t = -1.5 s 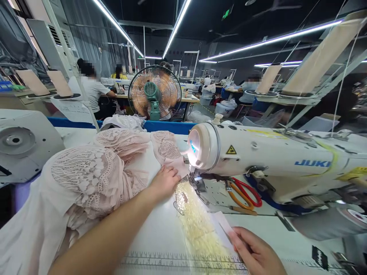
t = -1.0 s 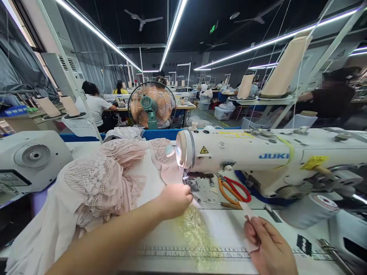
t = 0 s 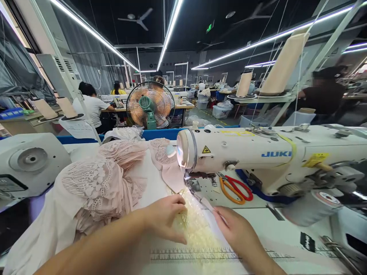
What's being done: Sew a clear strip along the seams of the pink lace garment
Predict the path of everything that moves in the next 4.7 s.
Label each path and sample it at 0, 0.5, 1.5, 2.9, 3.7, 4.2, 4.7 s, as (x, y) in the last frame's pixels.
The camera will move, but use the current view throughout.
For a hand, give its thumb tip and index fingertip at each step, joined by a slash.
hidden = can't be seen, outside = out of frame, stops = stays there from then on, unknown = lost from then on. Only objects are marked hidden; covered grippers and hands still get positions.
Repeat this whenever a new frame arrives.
wooden-handled awl: (182, 214) (176, 197) (181, 199) (182, 191) (182, 189) stops
left hand: (186, 239)/(185, 218) (171, 204)/(181, 198) (178, 199)/(177, 203) (174, 197)/(178, 198) (173, 200)/(177, 201) stops
right hand: (214, 212)/(209, 214) (209, 215)/(207, 220) (203, 203)/(208, 213) (204, 203)/(206, 203) (204, 202)/(206, 202) (205, 205)/(208, 203) (204, 205)/(206, 203)

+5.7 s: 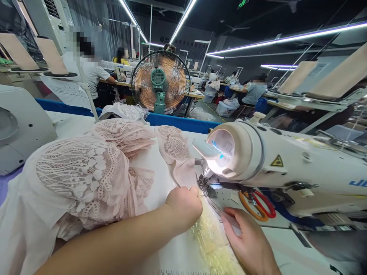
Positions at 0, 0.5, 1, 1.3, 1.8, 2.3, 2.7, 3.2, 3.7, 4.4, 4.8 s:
left hand: (184, 213)/(189, 210) (184, 211)/(189, 210) (185, 213)/(189, 209) (185, 212)/(188, 208) (187, 205)/(189, 203) (184, 216)/(190, 211) (184, 217)/(190, 211) (186, 221)/(191, 213) (184, 221)/(191, 213) stops

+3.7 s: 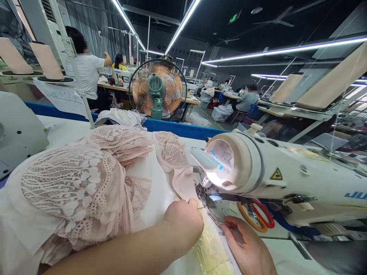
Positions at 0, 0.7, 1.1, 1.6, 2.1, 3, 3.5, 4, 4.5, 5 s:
pink lace garment piece: (174, 160) (174, 160) (174, 160) (174, 160) (174, 160) (173, 157) (170, 155) (168, 155) (170, 157) (167, 155)
wooden-handled awl: (201, 208) (200, 207) (200, 207) (200, 207) (200, 206) (188, 170) (184, 173) (181, 172) (191, 183) (191, 182)
left hand: (183, 235)/(190, 226) (182, 234)/(189, 226) (180, 234)/(187, 226) (178, 238)/(187, 226) (181, 235)/(188, 227) (181, 179)/(184, 177) (171, 169)/(174, 169) (170, 165)/(173, 166) (187, 178)/(188, 175) (181, 170)/(183, 169)

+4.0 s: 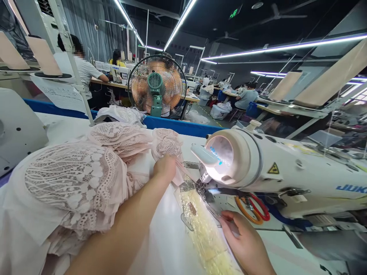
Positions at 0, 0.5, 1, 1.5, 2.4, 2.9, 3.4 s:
long translucent strip: (218, 217) (220, 217) (219, 216) (218, 216) (218, 217) (225, 220) (265, 249)
wooden-handled awl: (181, 168) (191, 179) (191, 177) hidden hidden hidden outside
left hand: (171, 161)/(173, 162) (187, 174)/(188, 171) (181, 166)/(183, 165) (180, 161)/(180, 162) (176, 153)/(176, 154) unknown
right hand: (221, 218)/(221, 217) (221, 217)/(220, 216) (223, 218)/(222, 218) (221, 218)/(221, 217) (220, 218)/(221, 216) (227, 219)/(225, 213) outside

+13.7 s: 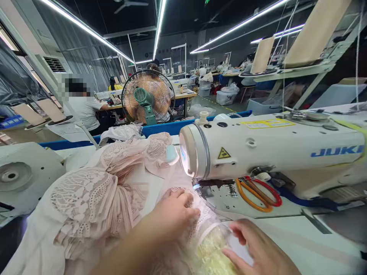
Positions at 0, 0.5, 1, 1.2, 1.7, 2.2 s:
long translucent strip: (231, 223) (217, 217) (210, 209) (207, 205) (209, 205) (207, 201)
pink lace garment piece: (192, 210) (180, 199) (175, 194) (175, 190) (170, 183) (169, 183)
left hand: (190, 222)/(198, 216) (188, 235)/(196, 227) (195, 236)/(198, 234) (192, 225)/(196, 223) (192, 211)/(194, 211) (190, 206)/(194, 203)
right hand: (226, 244)/(222, 219) (223, 239)/(216, 244) (212, 226)/(207, 232) (208, 217)/(204, 226) (207, 215)/(198, 212) (211, 213)/(201, 210)

